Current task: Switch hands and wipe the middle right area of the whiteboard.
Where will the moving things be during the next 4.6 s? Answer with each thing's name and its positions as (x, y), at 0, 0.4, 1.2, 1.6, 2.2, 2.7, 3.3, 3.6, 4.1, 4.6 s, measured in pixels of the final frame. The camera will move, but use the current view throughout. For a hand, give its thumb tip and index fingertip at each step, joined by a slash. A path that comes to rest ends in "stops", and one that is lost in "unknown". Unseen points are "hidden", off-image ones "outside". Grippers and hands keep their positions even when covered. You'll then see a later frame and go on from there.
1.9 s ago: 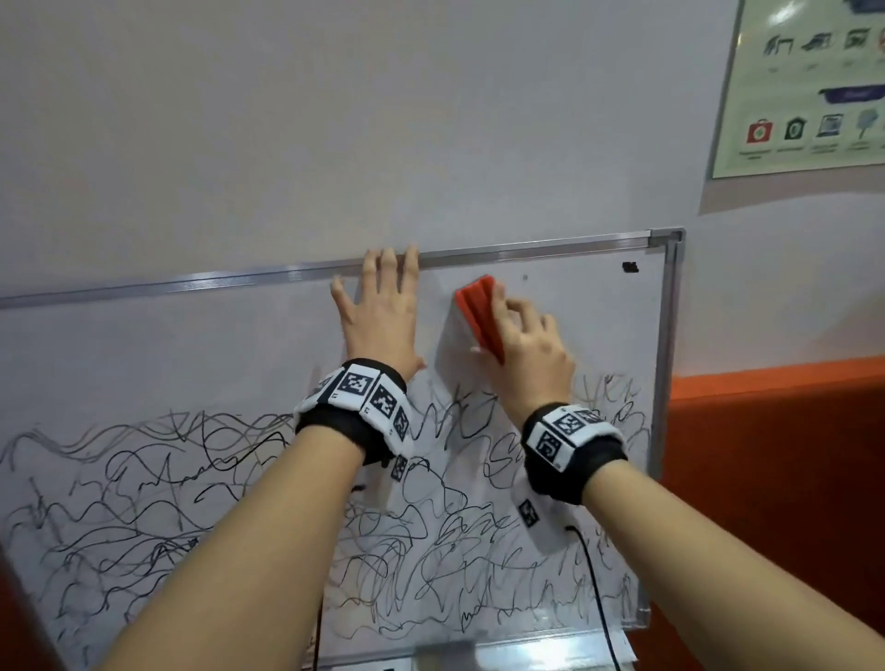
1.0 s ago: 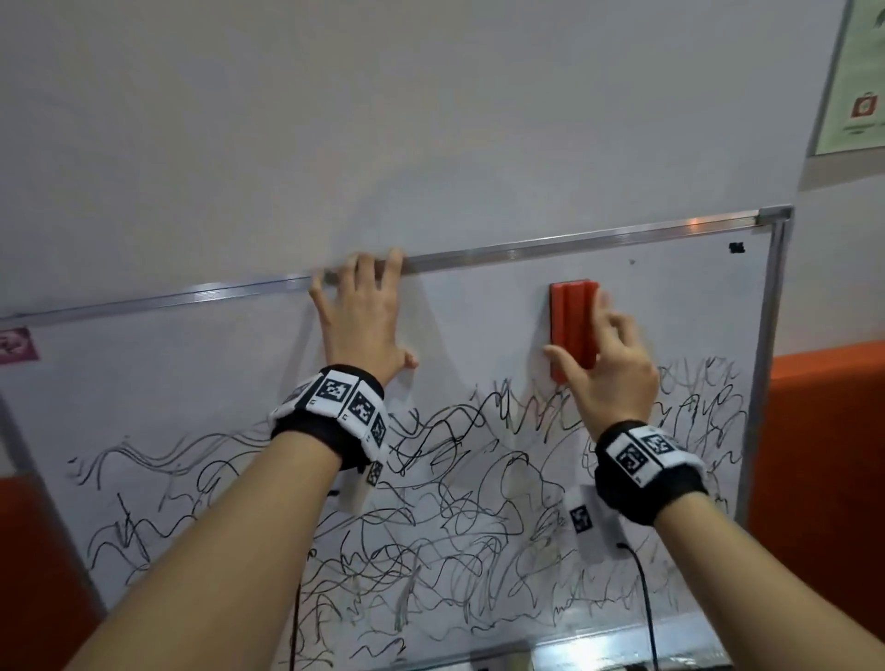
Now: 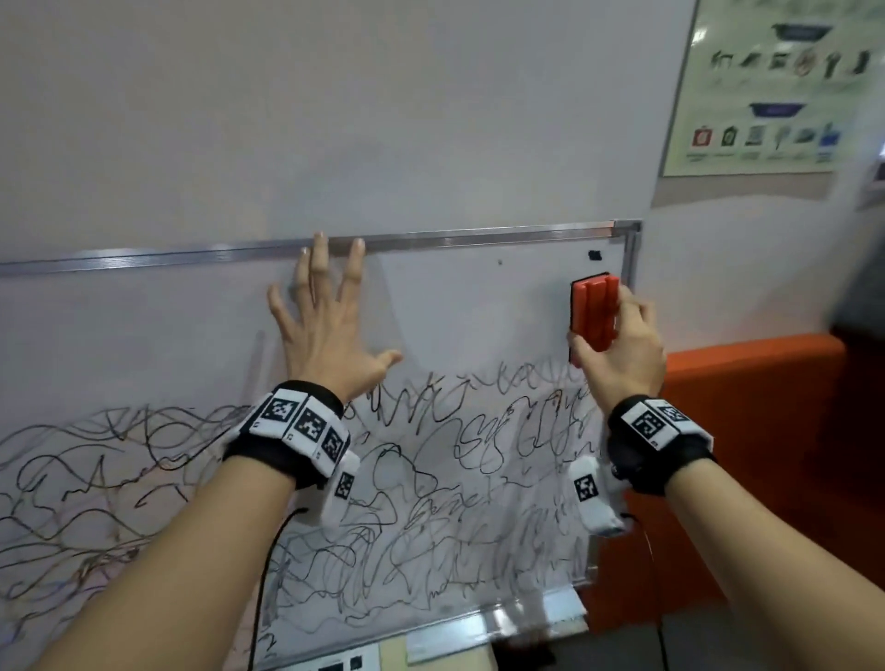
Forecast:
red whiteboard eraser: (593, 315) (609, 319) (616, 323) (611, 323) (611, 316) (597, 328) (588, 326) (586, 329) (575, 352) (566, 316)
right hand: (574, 334)/(614, 286) (591, 339)/(629, 296) (590, 337)/(635, 313) (587, 336)/(628, 313) (585, 327)/(629, 307) (572, 341)/(613, 313) (561, 341)/(605, 317) (559, 344)/(605, 326) (548, 363)/(592, 343) (539, 331)/(585, 309)

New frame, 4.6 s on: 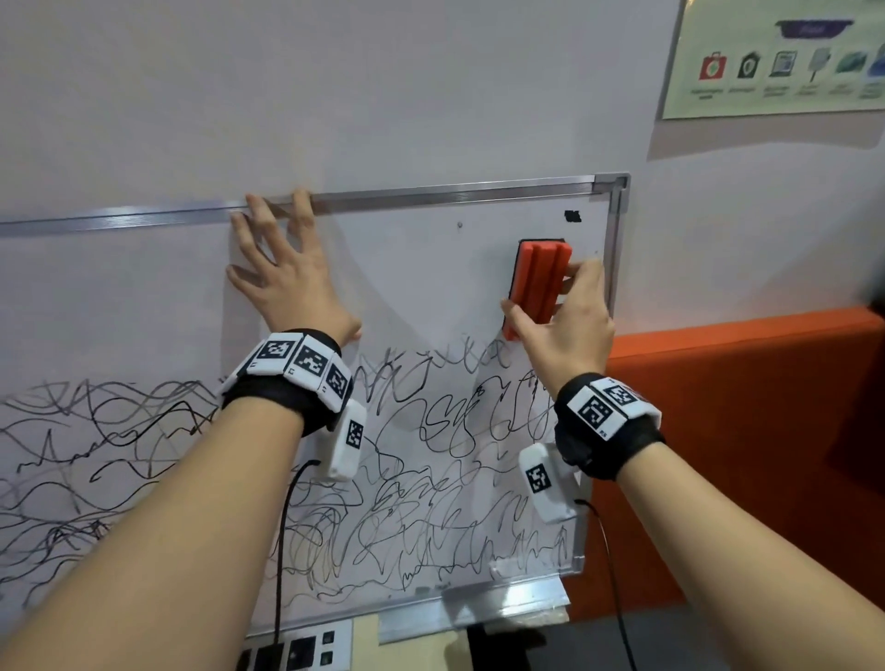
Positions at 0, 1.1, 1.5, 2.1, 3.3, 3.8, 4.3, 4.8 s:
red whiteboard eraser: (536, 286) (523, 307) (507, 300) (492, 293) (482, 332) (447, 299) (439, 339) (451, 329)
right hand: (506, 303)/(560, 279) (490, 320)/(542, 297) (479, 316)/(528, 292) (462, 309)/(512, 283) (455, 350)/(500, 324) (418, 317)/(467, 294) (408, 354)/(455, 324) (462, 360)/(448, 292)

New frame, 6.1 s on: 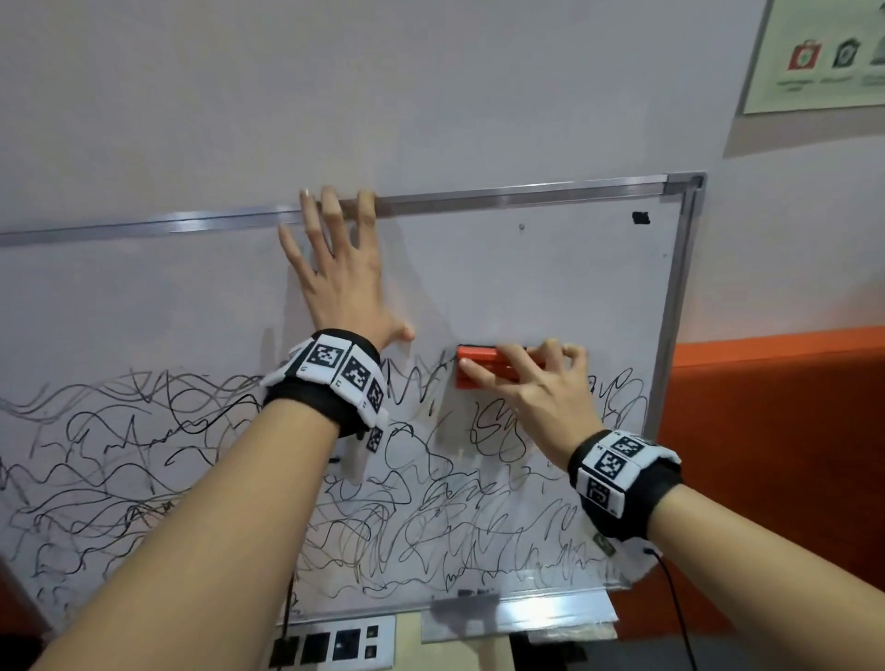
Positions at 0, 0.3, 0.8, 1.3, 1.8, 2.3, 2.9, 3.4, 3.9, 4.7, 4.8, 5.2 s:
red whiteboard eraser: (501, 368) (479, 366) (487, 368) (491, 341) (473, 391) (468, 372) (473, 371) (426, 372) (421, 360) (430, 387) (423, 358) (448, 346)
left hand: (413, 329)/(360, 192) (415, 331)/(361, 195) (410, 329)/(359, 192) (408, 326)/(359, 192) (407, 327)/(358, 194) (407, 326)/(359, 195) (341, 344)/(302, 197) (342, 342)/(304, 198) (341, 337)/(306, 197) (333, 335)/(303, 199) (333, 335)/(304, 199) (327, 328)/(302, 199)
right hand: (518, 383)/(466, 354) (493, 380)/(446, 350) (514, 378)/(450, 362) (521, 371)/(464, 326) (492, 413)/(439, 386) (482, 393)/(436, 364) (497, 394)/(447, 353) (406, 398)/(428, 337) (396, 380)/(431, 322) (415, 415)/(426, 340) (421, 389)/(428, 318) (456, 383)/(433, 324)

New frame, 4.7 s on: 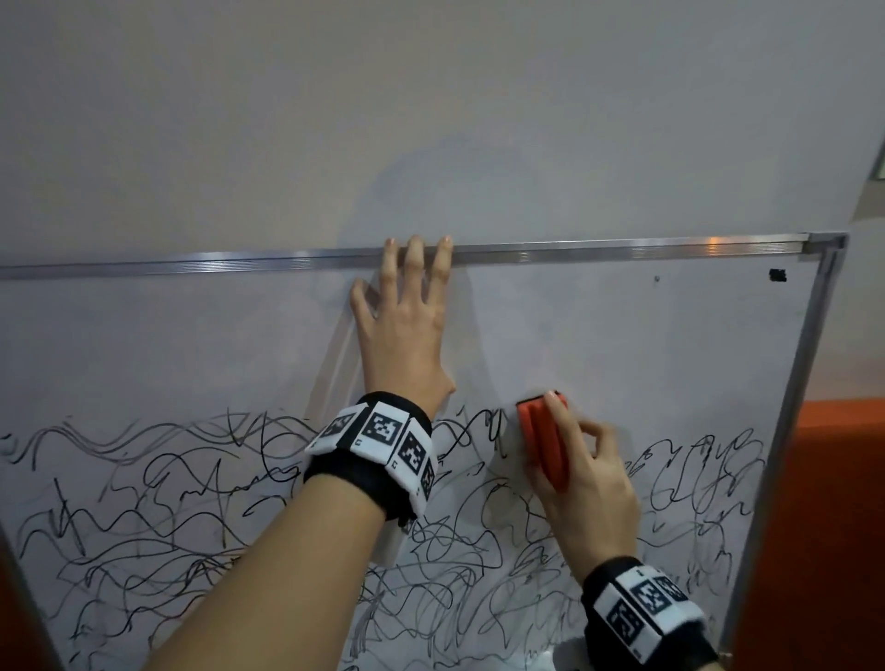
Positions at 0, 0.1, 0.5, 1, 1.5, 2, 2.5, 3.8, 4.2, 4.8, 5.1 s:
red whiteboard eraser: (548, 443) (545, 411) (561, 398) (531, 444) (547, 457) (522, 409) (509, 433) (506, 411) (472, 408) (504, 427) (493, 477)
left hand: (440, 381)/(439, 241) (441, 381)/(439, 241) (436, 374)/(437, 241) (437, 384)/(434, 246) (437, 382)/(436, 244) (440, 381)/(435, 243) (448, 386)/(437, 242) (400, 373)/(435, 244) (417, 376)/(437, 240) (415, 381)/(402, 241) (417, 384)/(402, 244)
right hand: (523, 471)/(549, 392) (534, 443)/(560, 370) (565, 438)/(551, 375) (541, 476)/(497, 437) (549, 478)/(514, 449) (526, 440)/(495, 393) (515, 467)/(476, 421) (517, 448)/(487, 396) (477, 441)/(446, 392) (514, 462)/(480, 411) (501, 499)/(457, 463)

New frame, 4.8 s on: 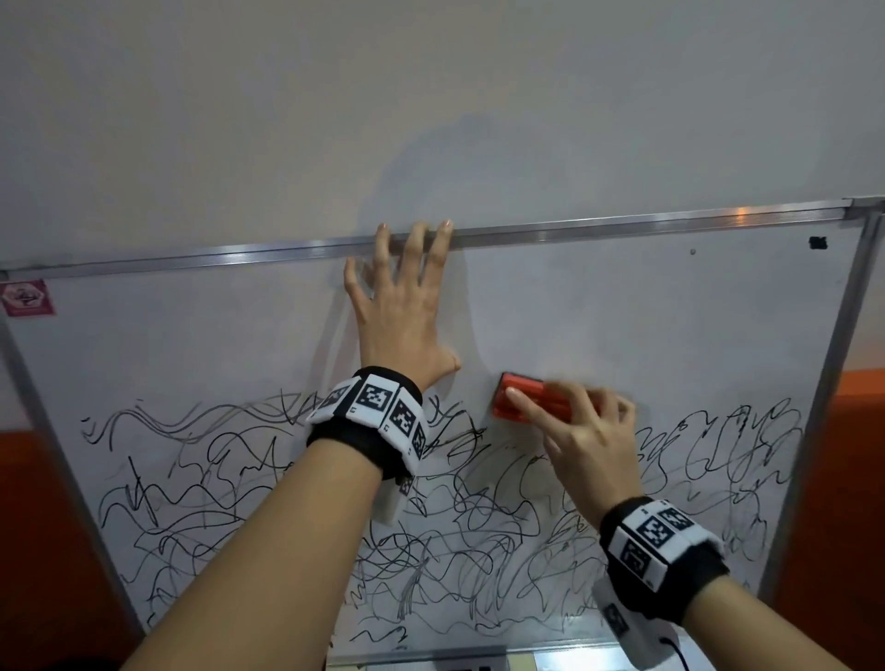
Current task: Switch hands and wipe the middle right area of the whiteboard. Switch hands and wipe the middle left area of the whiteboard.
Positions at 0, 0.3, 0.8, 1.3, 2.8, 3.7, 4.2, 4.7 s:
red whiteboard eraser: (541, 403) (532, 450) (520, 445) (490, 451) (502, 397) (435, 360) (465, 389) (454, 380)
left hand: (455, 361)/(441, 226) (457, 363)/(441, 229) (453, 361)/(439, 229) (456, 364)/(438, 229) (458, 364)/(437, 229) (426, 405)/(413, 344) (486, 411)/(446, 386) (479, 402)/(430, 375)
right hand: (551, 436)/(517, 388) (539, 472)/(497, 438) (523, 453)/(487, 429) (492, 467)/(451, 441) (506, 416)/(482, 380) (493, 309)/(511, 236) (533, 353)/(539, 218) (536, 350)/(538, 218)

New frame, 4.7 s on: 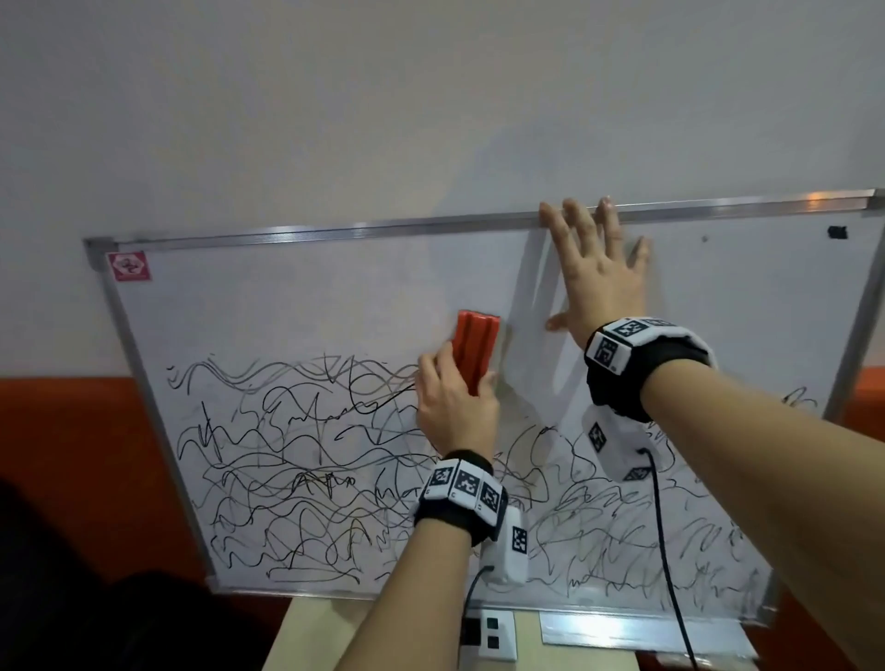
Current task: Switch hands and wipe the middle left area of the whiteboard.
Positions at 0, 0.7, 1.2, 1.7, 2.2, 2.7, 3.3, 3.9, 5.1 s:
red whiteboard eraser: (473, 351) (473, 342) (494, 381) (432, 381) (475, 378) (453, 362) (530, 407) (499, 386) (374, 333)
left hand: (495, 372)/(452, 346) (489, 360)/(439, 329) (512, 410)/(472, 370) (461, 402)/(413, 368) (478, 418)/(454, 362) (473, 390)/(430, 350) (498, 437)/(522, 392) (481, 425)/(496, 363) (403, 345)/(352, 329)

